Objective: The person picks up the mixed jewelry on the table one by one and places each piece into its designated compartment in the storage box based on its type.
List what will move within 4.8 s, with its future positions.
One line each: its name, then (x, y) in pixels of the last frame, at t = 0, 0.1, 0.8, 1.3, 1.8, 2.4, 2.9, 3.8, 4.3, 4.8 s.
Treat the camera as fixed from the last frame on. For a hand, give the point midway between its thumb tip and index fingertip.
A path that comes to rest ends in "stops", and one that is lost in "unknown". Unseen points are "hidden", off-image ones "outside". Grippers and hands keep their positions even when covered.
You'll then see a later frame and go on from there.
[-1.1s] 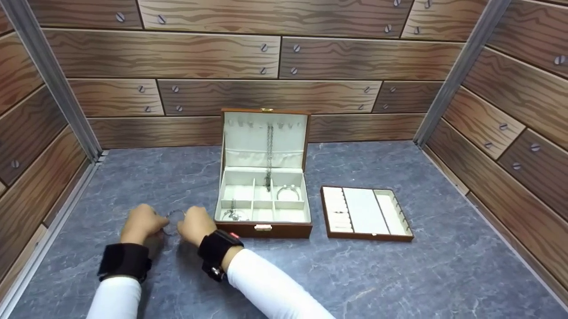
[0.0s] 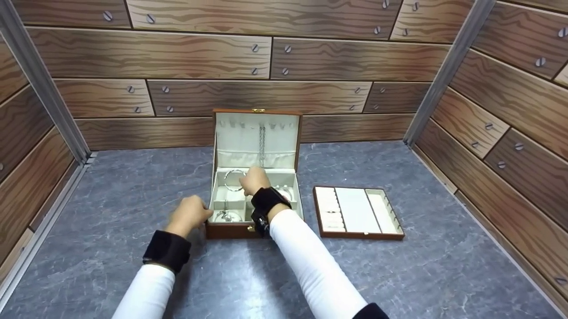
silver bangle bracelet: (234, 181) (233, 183) (229, 180) (231, 194) (230, 194) (230, 194) (230, 194) (230, 194) (230, 194) hidden
brown jewelry tray with cream lining: (358, 212) (358, 212) (358, 212) (358, 212) (358, 212) (358, 212) (358, 212) (357, 213) (355, 194) (265, 184)
left hand: (221, 219) (220, 219) (219, 219) (217, 219) (217, 219) (261, 207) (329, 237) (332, 230) (323, 214) (230, 208)
right hand: (254, 187) (254, 188) (250, 183) (252, 190) (273, 180) (382, 199) (398, 219) (400, 220) (404, 203) (323, 190)

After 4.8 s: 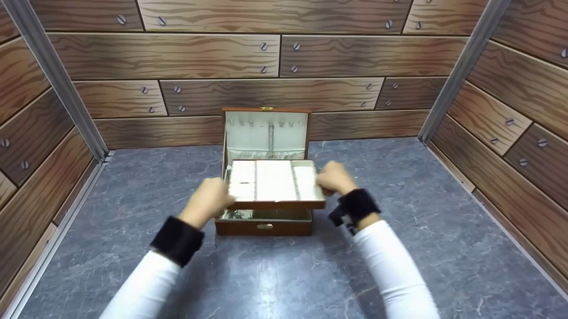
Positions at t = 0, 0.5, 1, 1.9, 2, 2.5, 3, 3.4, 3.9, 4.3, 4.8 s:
brown jewelry tray with cream lining: (273, 183) (266, 191) (265, 193) (270, 198) (270, 198) (270, 198) (270, 198) (270, 198) (270, 198) hidden hidden
brown jewelry box with hinged lid: (265, 181) (265, 181) (265, 181) (268, 182) (268, 183) (268, 183) (268, 182) (269, 184) (270, 198) stops
left hand: (239, 206) (227, 216) (229, 218) (237, 223) (234, 217) (229, 135) (241, 134) (245, 129) (261, 170) (269, 211) (277, 215)
right hand: (332, 188) (320, 196) (317, 199) (319, 201) (317, 198) (319, 133) (306, 130) (298, 125) (301, 167) (293, 212) (284, 217)

